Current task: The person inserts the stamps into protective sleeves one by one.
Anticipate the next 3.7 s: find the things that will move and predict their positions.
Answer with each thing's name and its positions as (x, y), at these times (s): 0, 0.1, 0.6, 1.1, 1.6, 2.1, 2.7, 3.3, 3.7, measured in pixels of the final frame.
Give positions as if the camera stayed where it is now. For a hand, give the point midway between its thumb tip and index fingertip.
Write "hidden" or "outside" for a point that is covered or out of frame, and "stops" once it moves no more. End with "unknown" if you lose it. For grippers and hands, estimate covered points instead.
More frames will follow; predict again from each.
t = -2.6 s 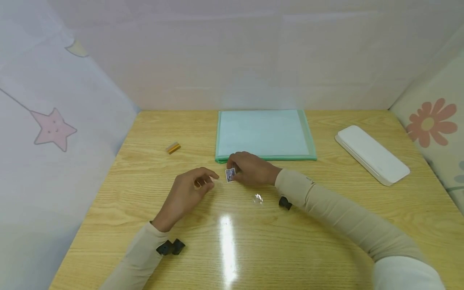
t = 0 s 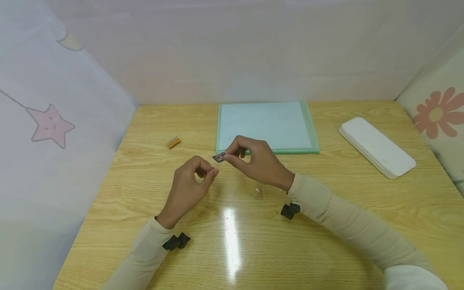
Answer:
purple stamp: (220, 157) (220, 157) (218, 158) (219, 162) (217, 162) (217, 167) (217, 168) (221, 169) (218, 180)
clear plastic stamp sleeve: (218, 167) (218, 167) (218, 167) (218, 167) (218, 168) (218, 168) (217, 168) (221, 169) (218, 180)
right hand: (220, 158) (220, 158) (218, 159) (218, 160) (216, 160) (215, 165) (216, 165) (223, 157) (239, 149)

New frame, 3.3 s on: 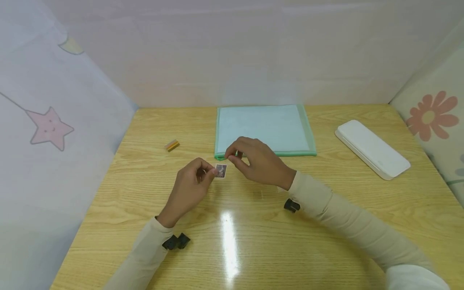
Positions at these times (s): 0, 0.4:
purple stamp: (220, 171) (217, 182)
clear plastic stamp sleeve: (220, 171) (217, 182)
right hand: (222, 159) (238, 151)

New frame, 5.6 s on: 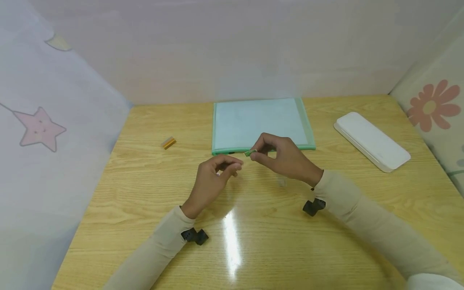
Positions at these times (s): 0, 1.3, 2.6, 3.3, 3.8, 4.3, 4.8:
green stamp: (249, 153) (245, 156) (242, 159) (240, 160) (244, 162) (247, 166) (247, 173)
clear plastic stamp sleeve: (239, 167) (238, 163) (239, 162) (239, 161) (243, 163) (246, 166) (247, 173)
left hand: (234, 166) (232, 164) (233, 163) (232, 162) (233, 162) (236, 168) (231, 178)
right hand: (247, 156) (243, 159) (241, 159) (240, 159) (241, 159) (242, 158) (256, 144)

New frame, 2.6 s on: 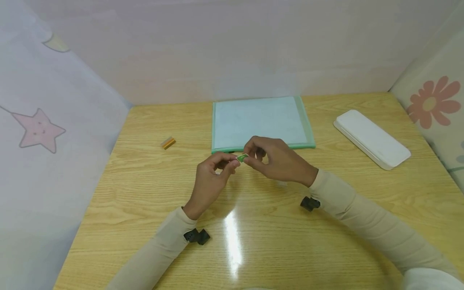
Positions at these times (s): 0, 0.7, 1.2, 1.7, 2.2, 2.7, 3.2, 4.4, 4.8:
green stamp: (241, 158) (239, 159) (243, 161) (247, 165) (248, 172) (248, 174) hidden (244, 174) (244, 174)
clear plastic stamp sleeve: (239, 161) (239, 160) (242, 162) (246, 165) (248, 172) (247, 174) hidden (244, 174) (244, 174)
left hand: (232, 163) (232, 162) (233, 161) (236, 167) (231, 177) (231, 179) (266, 181) (275, 184) (275, 185)
right hand: (240, 159) (239, 158) (241, 159) (241, 157) (255, 143) (260, 143) (263, 139) stops

